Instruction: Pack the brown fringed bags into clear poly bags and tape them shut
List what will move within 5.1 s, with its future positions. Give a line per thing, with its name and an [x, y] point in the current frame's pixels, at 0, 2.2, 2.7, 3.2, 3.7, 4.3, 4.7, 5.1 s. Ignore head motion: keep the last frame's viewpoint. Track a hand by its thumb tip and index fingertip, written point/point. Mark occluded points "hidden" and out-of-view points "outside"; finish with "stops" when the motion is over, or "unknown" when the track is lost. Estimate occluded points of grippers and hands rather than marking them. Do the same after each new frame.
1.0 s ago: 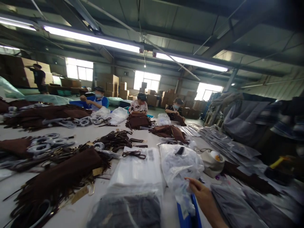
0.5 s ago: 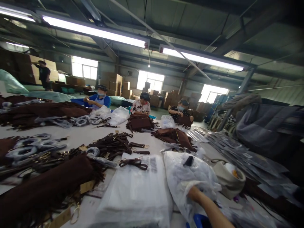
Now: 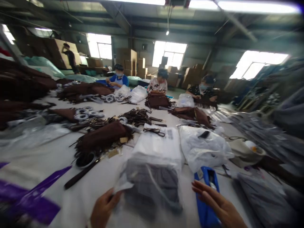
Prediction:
clear poly bag with brown fringed bag inside: [151, 189] [153, 196] [154, 187] [154, 197] [156, 195] [158, 194] [159, 194] [155, 215]
left hand: [130, 196]/[131, 198] outside unknown
right hand: [203, 194]/[196, 182] outside outside/[187, 220] outside outside outside outside outside

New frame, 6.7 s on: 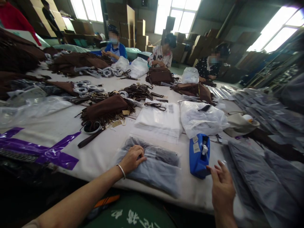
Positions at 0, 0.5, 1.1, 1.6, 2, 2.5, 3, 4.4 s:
clear poly bag with brown fringed bag inside: [152, 166] [153, 165] [151, 164] [150, 164] [149, 162] [145, 158] [145, 158] [150, 162]
strip of clear tape: [212, 167] [193, 170] [168, 158] [164, 156] hidden hidden hidden hidden
strip of clear tape: hidden hidden hidden hidden [160, 169] [154, 170] [149, 170] [130, 155]
left hand: [147, 159]/[143, 159] [147, 160]/[143, 158] [147, 160]/[143, 158] [147, 160]/[143, 159] [148, 163]/[150, 160] [155, 177]/[157, 170] [145, 171]/[144, 172] [129, 155]/[126, 155]
right hand: [214, 171]/[220, 165] [185, 173]/[189, 157] [166, 157]/[167, 159] [162, 155]/[168, 156] [165, 169]/[163, 159] [163, 170]/[163, 160] [164, 178]/[155, 169] [136, 154]/[139, 148]

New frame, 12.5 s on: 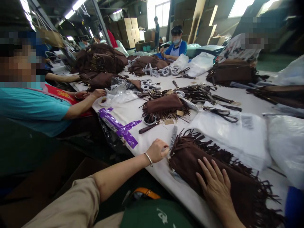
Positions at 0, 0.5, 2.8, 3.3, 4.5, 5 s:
brown fringed bag with tag: [214, 174] [218, 178] [202, 167] [219, 186] [222, 195] [219, 188]
left hand: [168, 148]/[169, 146] [163, 140]/[167, 140] [183, 172]/[180, 180] [179, 173]/[181, 178] [193, 183]/[197, 169] [194, 204]/[203, 188]
right hand: [200, 175]/[201, 161] [180, 174]/[179, 166] [179, 177]/[180, 163] [191, 181]/[185, 166] [185, 199]/[182, 185] [194, 202]/[191, 186]

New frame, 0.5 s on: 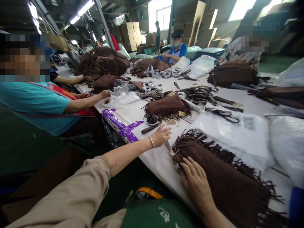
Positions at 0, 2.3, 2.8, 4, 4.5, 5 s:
brown fringed bag with tag: [221, 177] [204, 166] [222, 185] [225, 194] [222, 188] [215, 182]
left hand: [166, 140]/[169, 141] [186, 172]/[183, 179] [182, 172]/[184, 178] [196, 183]/[200, 169] [197, 203]/[206, 187] outside/[242, 221]
right hand: [183, 174]/[181, 166] [181, 177]/[182, 162] [194, 180]/[188, 166] [188, 199]/[185, 184] [197, 201]/[193, 186] outside

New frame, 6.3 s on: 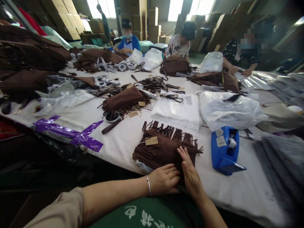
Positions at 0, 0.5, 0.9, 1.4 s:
brown fringed bag with tag: [165, 151] [169, 158] [168, 149] [167, 142]
left hand: [182, 195]/[182, 182] [142, 126]/[141, 133] [159, 123]/[160, 131] [163, 130]/[168, 132]
right hand: [182, 163]/[179, 151] [202, 152]/[195, 153] [186, 133]/[180, 135] unknown

